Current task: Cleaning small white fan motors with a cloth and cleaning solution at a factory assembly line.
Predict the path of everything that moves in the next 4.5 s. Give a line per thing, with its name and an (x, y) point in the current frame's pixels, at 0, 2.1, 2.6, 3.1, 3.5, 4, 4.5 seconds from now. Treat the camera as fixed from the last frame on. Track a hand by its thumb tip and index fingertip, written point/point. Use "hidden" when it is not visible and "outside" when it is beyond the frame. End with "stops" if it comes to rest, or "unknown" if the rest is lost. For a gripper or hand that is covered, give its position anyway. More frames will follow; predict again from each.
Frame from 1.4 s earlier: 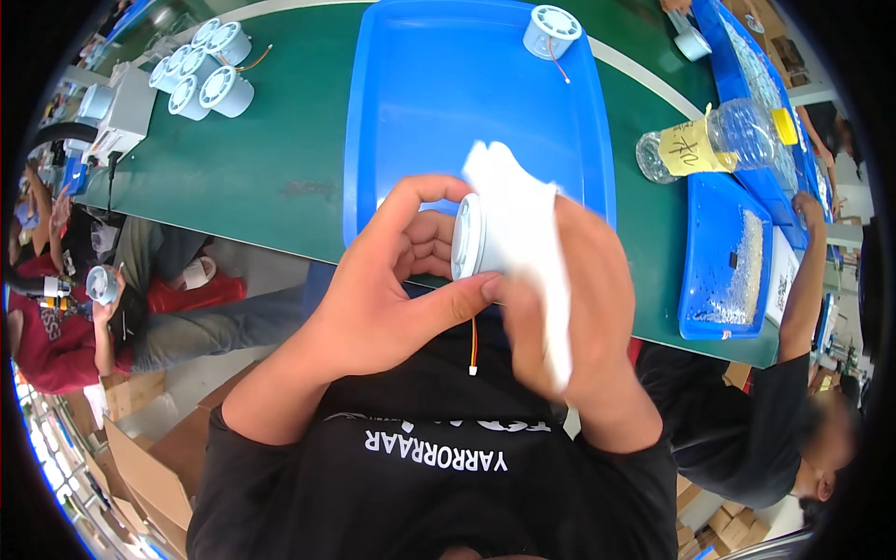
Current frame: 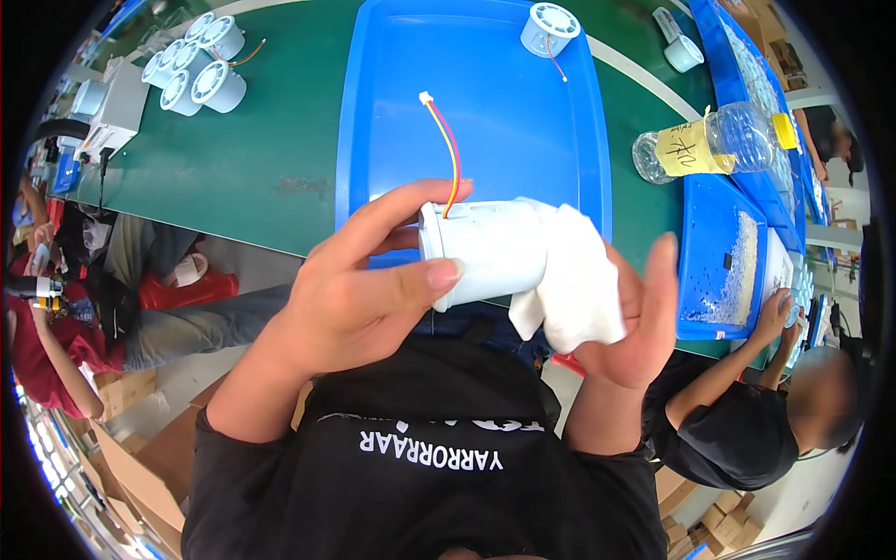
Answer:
white fan motor with wire: (483, 252) (523, 249) (535, 249) (499, 250) (476, 238) (244, 142) (194, 128)
white wiping cloth: (574, 280) (564, 291) (591, 282) (572, 260) (597, 257) (563, 261) (561, 286)
left hand: (451, 282)/(485, 267) (482, 303)/(480, 195) (481, 294)/(472, 185) (455, 297)/(466, 193) (446, 301)/(432, 183) (244, 171)/(222, 114) (342, 34)/outside
right hand: (670, 243)/(540, 212) (554, 289)/(548, 241) (560, 295)/(565, 255) (600, 205)/(541, 194) (658, 262)/(594, 212) (647, 227)/(587, 202) (621, 276)/(571, 259)

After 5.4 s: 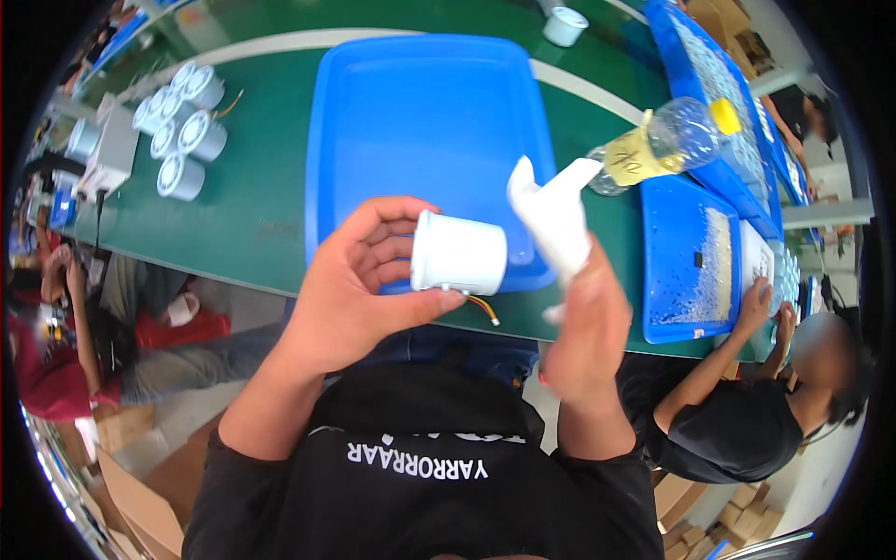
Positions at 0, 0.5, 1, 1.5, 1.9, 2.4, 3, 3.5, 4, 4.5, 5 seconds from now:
white fan motor with wire: (458, 255) (411, 327) (426, 321) (441, 314) (453, 309) (435, 297) (402, 295) (389, 295) (395, 307) (425, 327) (428, 306)
white wiping cloth: (556, 217) (410, 262) (404, 248) (418, 257) (444, 238) (489, 323) (620, 508) (621, 511) (683, 473) (478, 344) (474, 366)
left hand: (458, 300)/(438, 209) (420, 376)/(402, 277) (423, 345)/(400, 254) (433, 332)/(414, 239) (415, 337)/(432, 288) (395, 304)/(422, 292) (376, 313)/(386, 312) (356, 318)/(361, 313) (367, 336)/(369, 306) (388, 351)/(403, 320) (405, 347)/(398, 252)
right hand: (569, 297)/(542, 224) (420, 326)/(419, 288) (413, 336)/(423, 279) (427, 315)/(438, 259) (468, 237)/(466, 262) (508, 307)/(466, 288) (719, 556)/(733, 526) outside/(736, 556) (735, 539)/(730, 546) (440, 354)/(446, 336) (448, 388)/(450, 324)

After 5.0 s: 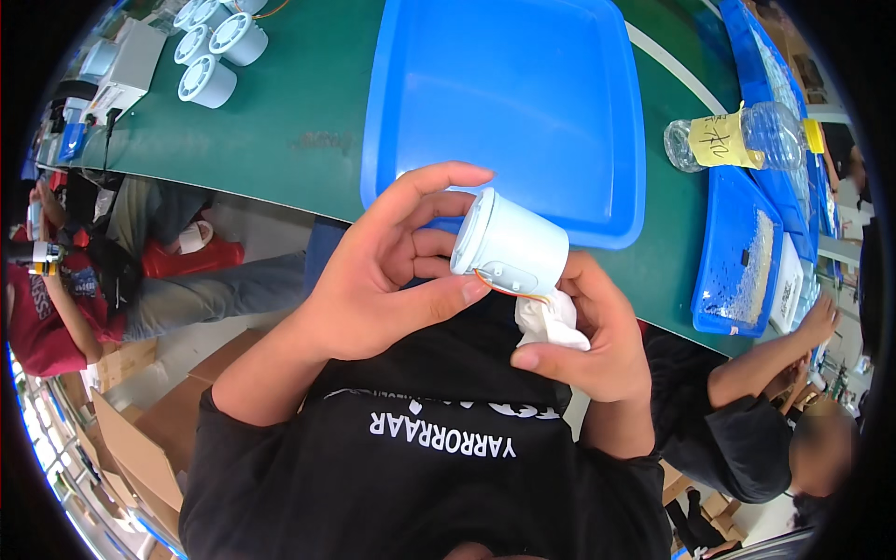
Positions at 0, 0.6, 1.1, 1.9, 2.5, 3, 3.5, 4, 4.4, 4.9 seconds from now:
white fan motor with wire: (510, 244) (508, 275) (510, 259) (513, 244) (402, 232) (203, 141) (174, 101) (162, 104) stops
white wiping cloth: (549, 321) (551, 215) (565, 245) (561, 294) (452, 196) (479, 183) (452, 277) (644, 284) (647, 268) (705, 203)
bunch of white cloths: hidden hidden hidden hidden hidden (605, 192) (605, 192) (605, 192) (611, 217) (692, 143)
left hand: (481, 289)/(482, 176) (463, 334)/(471, 199) (465, 312)/(466, 188) (447, 270)/(496, 219) (391, 279)/(351, 153) (195, 182)/(165, 143) (172, 107)/(165, 84) (485, 170)/(527, 102) (582, 181)/(605, 165) (700, 144)/(714, 106)
right hand: (516, 342)/(527, 269) (603, 234)/(554, 226) (540, 314)/(529, 274) (571, 203)/(528, 216) (443, 314)/(447, 249) (535, 158)/(508, 132) (451, 270)/(448, 263) (651, 273)/(662, 261) (641, 250)/(639, 245) (695, 164)/(680, 152)

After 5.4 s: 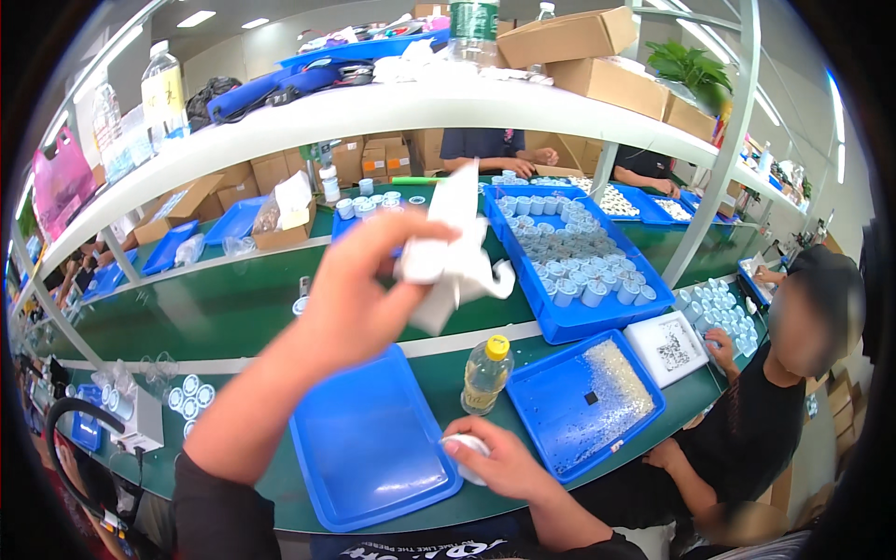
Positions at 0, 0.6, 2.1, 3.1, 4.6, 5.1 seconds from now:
white wiping cloth: (466, 454) (455, 485) (438, 476) (330, 300) (327, 532) (360, 510)
blue plastic tray: (371, 438) (359, 441) (349, 423) (304, 264) (350, 271) (350, 271)
blue plastic tray: (367, 217) (367, 217) (369, 234) (360, 386) (371, 443) (371, 443)
left hand: (434, 274)/(451, 234) (567, 93)/(577, 46) (366, 268)/(361, 243) (359, 457)/(365, 445) (299, 554)/(325, 500) (335, 508)/(337, 505)
right hand: (448, 447)/(447, 439) (442, 490)/(438, 483) (427, 486)/(413, 463) (321, 301)/(331, 300) (324, 522)/(323, 515) (387, 496)/(384, 484)

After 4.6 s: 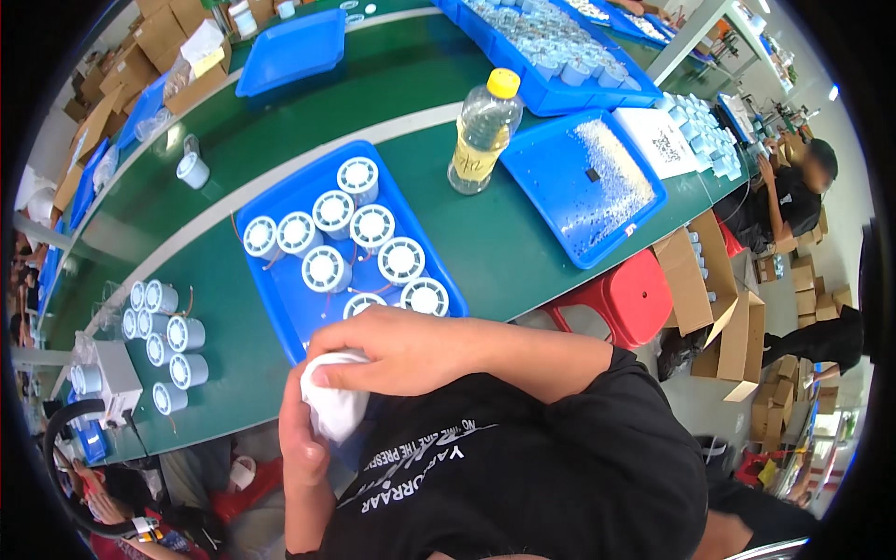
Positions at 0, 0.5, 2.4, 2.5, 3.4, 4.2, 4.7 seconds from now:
white fan motor with wire: (364, 307) (364, 307) (370, 362) (366, 363) (369, 359) (374, 369) (378, 376)
white wiping cloth: (333, 396) (365, 348) (427, 299) (412, 324) (385, 328) (361, 390) (426, 292)
left hand: (311, 446)/(317, 351) (333, 356)/(335, 351) (381, 393)/(340, 341) (380, 393)/(339, 344) (398, 386)/(349, 340) (353, 392)/(311, 345) (389, 401)/(357, 386)
right hand: (325, 383)/(321, 373) (396, 316)/(387, 300) (457, 294)/(398, 286) (426, 354)/(379, 326) (363, 351)/(366, 342) (356, 408)/(333, 370) (405, 292)/(408, 287)

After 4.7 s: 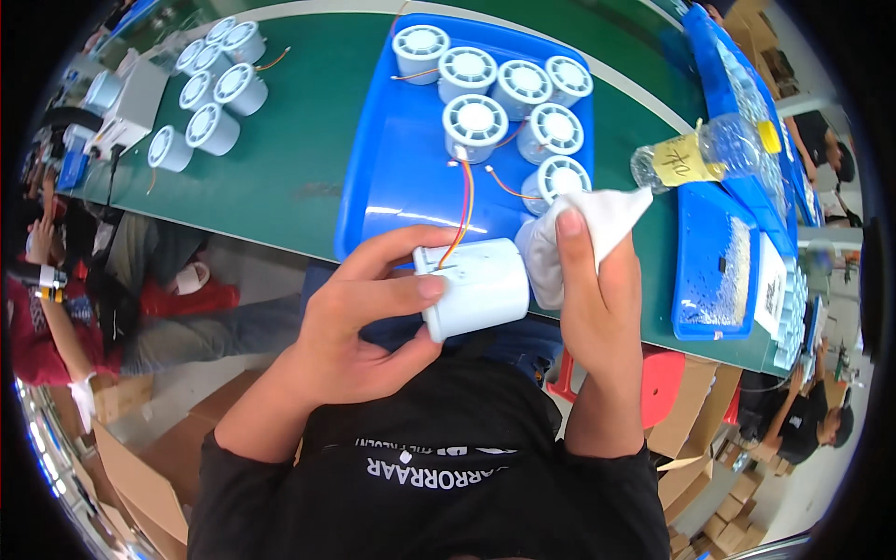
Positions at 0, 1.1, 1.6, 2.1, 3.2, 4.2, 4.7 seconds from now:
white fan motor with wire: (472, 287) (476, 294) (488, 299) (499, 287) (446, 286) (259, 101) (248, 115)
white wiping cloth: (581, 235) (527, 343) (544, 316) (542, 314) (513, 274) (748, 488) (770, 485)
left hand: (438, 325)/(440, 282) (449, 350)/(442, 218) (444, 329)/(482, 260) (444, 323)/(487, 255) (432, 324)/(410, 195) (261, 120)/(250, 81) (350, 211)/(344, 166)
right hand: (567, 216)/(555, 214) (517, 347)/(511, 313) (555, 293)/(526, 292) (556, 259)/(524, 273) (501, 341)/(483, 273) (752, 556)/(757, 553) (763, 549)/(772, 552)

